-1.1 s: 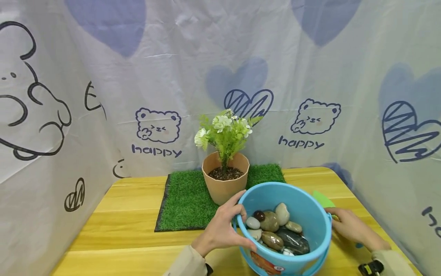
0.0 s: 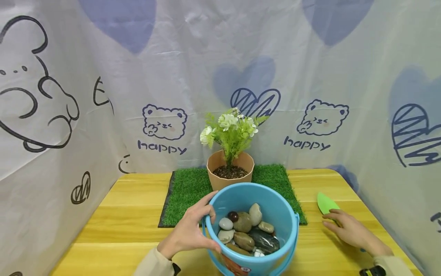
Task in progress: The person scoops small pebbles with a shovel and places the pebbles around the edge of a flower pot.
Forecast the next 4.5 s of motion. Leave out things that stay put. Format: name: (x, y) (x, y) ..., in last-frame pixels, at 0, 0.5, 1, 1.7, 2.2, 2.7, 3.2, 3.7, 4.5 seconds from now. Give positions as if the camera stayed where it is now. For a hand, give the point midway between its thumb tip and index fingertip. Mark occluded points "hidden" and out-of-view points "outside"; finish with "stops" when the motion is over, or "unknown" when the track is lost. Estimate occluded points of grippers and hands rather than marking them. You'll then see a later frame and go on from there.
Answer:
blue plastic bucket: (251, 230) (238, 229) stops
green toy shovel with yellow handle: (330, 209) (330, 209) (330, 209) (332, 211) (332, 213) (334, 214) (324, 201) (296, 191) (269, 183)
small light gray pebble: (226, 224) (215, 224) stops
small glossy dark red pebble: (233, 217) (220, 217) stops
left hand: (213, 230) (201, 230) (201, 227) (207, 193) stops
right hand: (315, 216) (316, 218) (319, 215) (324, 219) (331, 220) (336, 224) (325, 208) (302, 196) (278, 191)

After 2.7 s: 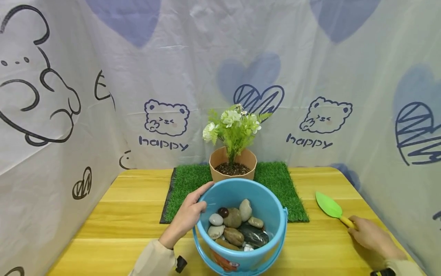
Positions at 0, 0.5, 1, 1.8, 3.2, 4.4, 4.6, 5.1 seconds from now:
green toy shovel with yellow handle: (336, 212) (326, 198) (299, 188) (273, 180) (251, 207) (239, 224) (236, 222) (241, 215)
right hand: (338, 222) (327, 206) (304, 194) (282, 188) (265, 209) (251, 220) (251, 218) (253, 213)

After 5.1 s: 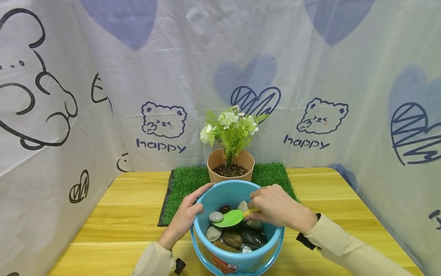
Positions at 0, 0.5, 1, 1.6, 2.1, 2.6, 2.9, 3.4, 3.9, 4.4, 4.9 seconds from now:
green toy shovel with yellow handle: (238, 216) (238, 213) (241, 205) (244, 202) (248, 200) (250, 192) (251, 188) (250, 179) (245, 170) (242, 168) (238, 168)
small light gray pebble: (216, 217) (214, 213) (215, 203) (216, 201) (220, 196) (222, 188) (225, 184) (225, 175) (223, 166) (223, 163) (220, 165)
right hand: (251, 214) (251, 212) (253, 205) (254, 201) (259, 199) (261, 193) (262, 188) (260, 180) (255, 172) (250, 169) (246, 169)

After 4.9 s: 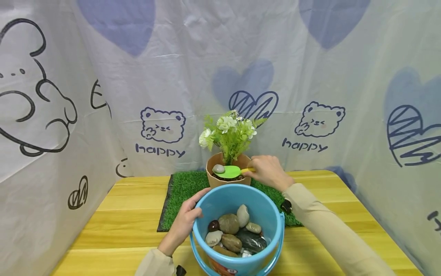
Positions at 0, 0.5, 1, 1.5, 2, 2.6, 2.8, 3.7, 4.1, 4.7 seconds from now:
green toy shovel with yellow handle: (237, 172) (235, 172) (234, 174) (236, 170) (238, 172) (235, 174) (237, 172) (242, 168) (239, 176) (242, 193)
right hand: (244, 173) (243, 172) (241, 172) (244, 169) (245, 171) (242, 172) (244, 172) (249, 171) (248, 177) (251, 191)

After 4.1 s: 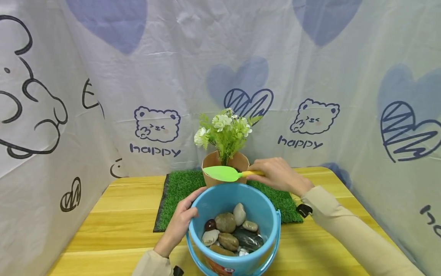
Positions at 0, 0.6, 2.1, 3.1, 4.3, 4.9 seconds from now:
green toy shovel with yellow handle: (235, 175) (238, 192) (241, 217) (233, 216) (234, 210) (236, 206)
small glossy dark red pebble: (210, 225) (210, 225) (210, 225) (214, 218) (207, 217) (207, 210)
right hand: (244, 176) (247, 190) (255, 209) (244, 207) (242, 204) (245, 201)

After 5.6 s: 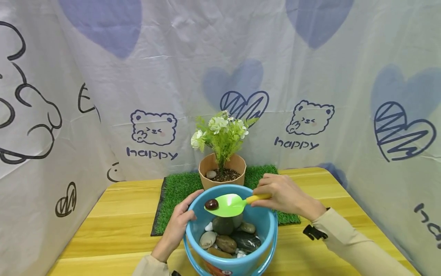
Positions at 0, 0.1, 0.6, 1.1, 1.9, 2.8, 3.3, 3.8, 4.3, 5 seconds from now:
green toy shovel with yellow handle: (239, 203) (240, 204) (243, 201) (247, 193) (247, 179) (250, 170) (252, 168) (252, 167) (253, 168) (253, 171)
small glossy dark red pebble: (212, 205) (212, 205) (214, 201) (218, 192) (222, 175) (230, 167) (234, 167) (235, 175) stops
right hand: (249, 199) (250, 199) (252, 198) (256, 192) (255, 178) (255, 171) (257, 168) (257, 168) (259, 170) (261, 174)

